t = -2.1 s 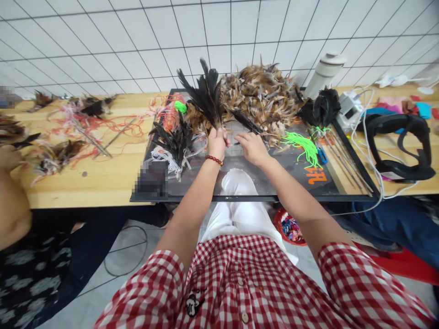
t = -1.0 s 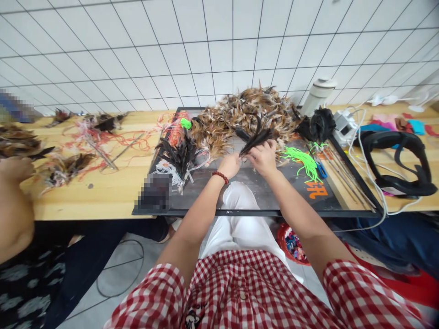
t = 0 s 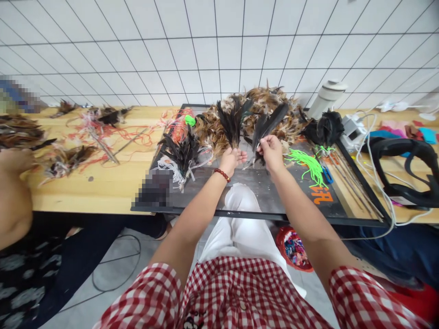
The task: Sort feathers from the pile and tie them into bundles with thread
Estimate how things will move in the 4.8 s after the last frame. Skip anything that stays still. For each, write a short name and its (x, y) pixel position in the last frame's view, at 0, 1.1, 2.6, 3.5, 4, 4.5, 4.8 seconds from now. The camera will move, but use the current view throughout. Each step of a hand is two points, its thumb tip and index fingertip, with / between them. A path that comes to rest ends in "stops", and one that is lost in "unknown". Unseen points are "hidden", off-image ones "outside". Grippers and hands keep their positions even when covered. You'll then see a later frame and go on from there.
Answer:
black feather bundle: (233, 123) (234, 123) (261, 131) (260, 129) (249, 124) (230, 117) (227, 113)
small bunch of black feathers: (268, 124) (271, 132) hidden hidden hidden (265, 130) (253, 134)
left hand: (236, 148)/(239, 151) (238, 148)/(239, 152) (248, 158)/(247, 158) (254, 159)/(253, 164) (245, 151)/(247, 155) (235, 146)/(238, 150) (232, 143)/(235, 148)
right hand: (259, 135)/(263, 140) (246, 145)/(247, 154) (240, 152)/(249, 153) (243, 149)/(250, 160) (246, 148)/(251, 152) (249, 143)/(256, 151) (243, 151)/(250, 153)

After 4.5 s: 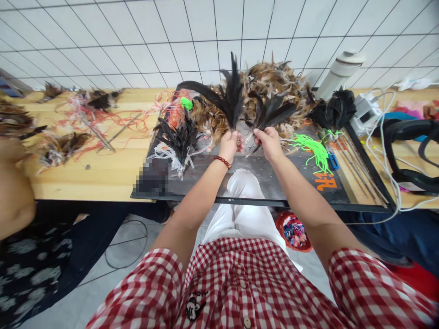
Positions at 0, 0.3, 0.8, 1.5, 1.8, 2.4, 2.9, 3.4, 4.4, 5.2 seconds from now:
black feather bundle: (230, 99) (227, 94) (226, 93) (254, 107) (252, 106) (238, 102) (272, 107) (240, 127) (211, 138) (244, 166)
small bunch of black feathers: (269, 112) (255, 117) (275, 115) hidden hidden hidden hidden hidden hidden hidden
neon green thread: hidden hidden hidden hidden hidden hidden hidden hidden (294, 147) (301, 139)
left hand: (236, 132)/(239, 136) (233, 128)/(236, 133) (234, 126)/(236, 132) (250, 137)/(250, 144) (254, 135)/(253, 142) (246, 132)/(247, 138) (240, 141)/(239, 146) (237, 129)/(240, 125) (228, 94)/(224, 107) (251, 131)/(251, 136)
right hand: (251, 128)/(258, 137) (244, 137)/(251, 139) (254, 124)/(261, 131) (250, 127)/(258, 136) (251, 127)/(254, 132) (243, 140)/(253, 112) (247, 137)/(236, 129) (245, 128)/(242, 132) (285, 129)/(281, 129) (315, 135)/(312, 131)

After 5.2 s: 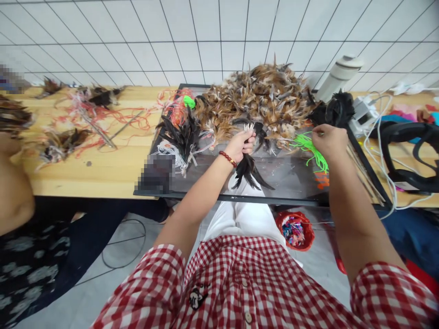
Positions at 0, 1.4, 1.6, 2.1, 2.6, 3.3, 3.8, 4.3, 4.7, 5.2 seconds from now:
black feather bundle: (246, 164) (249, 165) (249, 162) (242, 165) (246, 163) (245, 165) (246, 164) (238, 167) (240, 171) (243, 174)
neon green thread: (302, 139) hidden hidden (267, 143) (268, 144) (258, 134) (260, 138) (263, 132) (263, 138) (264, 137)
long curved black feather tuft: (200, 90) (199, 90) (206, 49) (260, 24) (238, 105) stops
left hand: (254, 130)/(253, 135) (245, 135)/(242, 139) (243, 132)/(244, 135) (246, 133)/(249, 135) (253, 131)/(256, 134) (260, 134)/(257, 136) (253, 130)/(251, 135) (256, 130)/(256, 139) (264, 137)/(258, 146) (262, 137)/(260, 146)
right hand: (315, 135)/(312, 132) (204, 92)/(208, 93) (212, 74)/(212, 74) (251, 67)/(249, 65) (266, 145)/(265, 143) (256, 127)/(261, 133) (260, 129)/(265, 132) (264, 122)/(257, 126) (264, 128)/(252, 129) (260, 132)/(256, 141)

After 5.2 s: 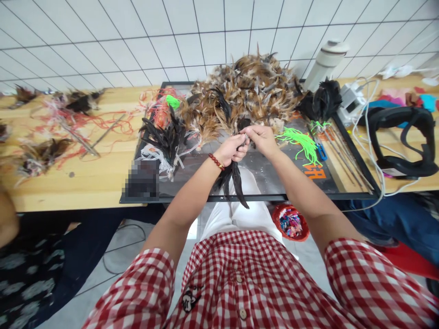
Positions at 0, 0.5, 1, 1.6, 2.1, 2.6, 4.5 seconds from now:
neon green thread: (247, 135) (248, 133) (251, 138) (259, 149) (251, 137) (245, 133) (242, 138)
left hand: (248, 134)/(247, 144) (244, 124)/(241, 133) (240, 125)/(238, 136) (256, 134)/(248, 146) (244, 130)/(243, 138) (243, 133)/(244, 141) (242, 137)/(240, 144)
right hand: (244, 129)/(243, 138) (245, 125)/(245, 120) (252, 132)/(251, 135) (249, 135)/(241, 132) (249, 128)/(249, 124) (245, 134)/(240, 124) (244, 142)/(245, 146)

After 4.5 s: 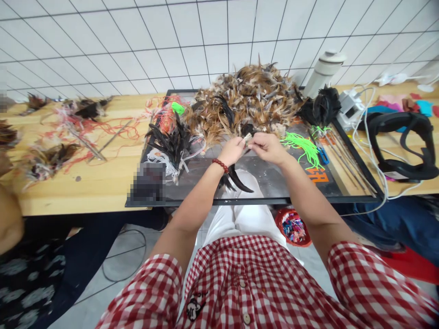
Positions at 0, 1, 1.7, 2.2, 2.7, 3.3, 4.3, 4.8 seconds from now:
black feather bundle: (231, 175) (237, 168) (241, 164) (243, 159) (247, 135) (245, 134) (247, 133) (246, 129)
neon green thread: (247, 143) (246, 135) (253, 133) (243, 130) (241, 129) (244, 136) (247, 148) (247, 146)
left hand: (246, 142)/(244, 148) (246, 125)/(245, 136) (251, 131)/(249, 139) (251, 132)/(250, 140) (246, 131)/(246, 133) (249, 133)/(247, 139) (246, 142)/(246, 148) (245, 149)/(246, 156)
right hand: (248, 146)/(249, 150) (245, 140)/(245, 135) (261, 123)/(264, 129) (250, 137)/(251, 135) (246, 144)/(243, 144) (249, 138)/(253, 132) (249, 143)/(250, 144) (246, 144)/(247, 146)

